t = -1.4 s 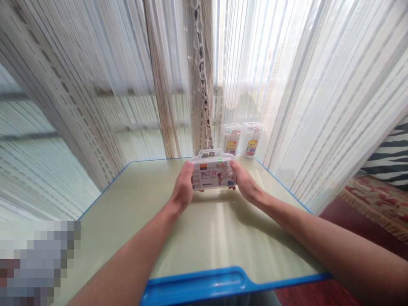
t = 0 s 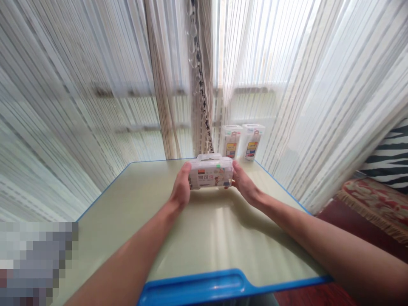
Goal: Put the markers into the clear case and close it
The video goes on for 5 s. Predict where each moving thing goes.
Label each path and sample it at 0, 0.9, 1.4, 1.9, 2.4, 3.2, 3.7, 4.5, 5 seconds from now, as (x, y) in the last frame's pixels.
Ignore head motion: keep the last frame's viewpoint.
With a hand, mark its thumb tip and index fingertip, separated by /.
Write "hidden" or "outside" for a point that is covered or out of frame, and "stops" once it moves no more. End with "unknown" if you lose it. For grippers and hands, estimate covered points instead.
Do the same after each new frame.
clear plastic marker case with handle and label: (211, 173) (214, 172) (214, 172) (214, 173) (213, 173) (215, 167) (214, 168) (219, 167) (221, 166)
left hand: (190, 160)/(201, 163) (195, 169)/(202, 166) (195, 169)/(199, 166) (194, 170)/(199, 165) (194, 169)/(198, 168) (204, 174)/(199, 166) (202, 174)/(199, 168) (208, 164)/(209, 162) (207, 164)/(209, 163)
right hand: (232, 159)/(215, 163) (229, 161)/(225, 175) (232, 161)/(226, 172) (231, 161)/(225, 173) (226, 168)/(221, 163) (225, 171)/(224, 161) (225, 171)/(223, 161) (229, 159)/(226, 169) (234, 155)/(232, 162)

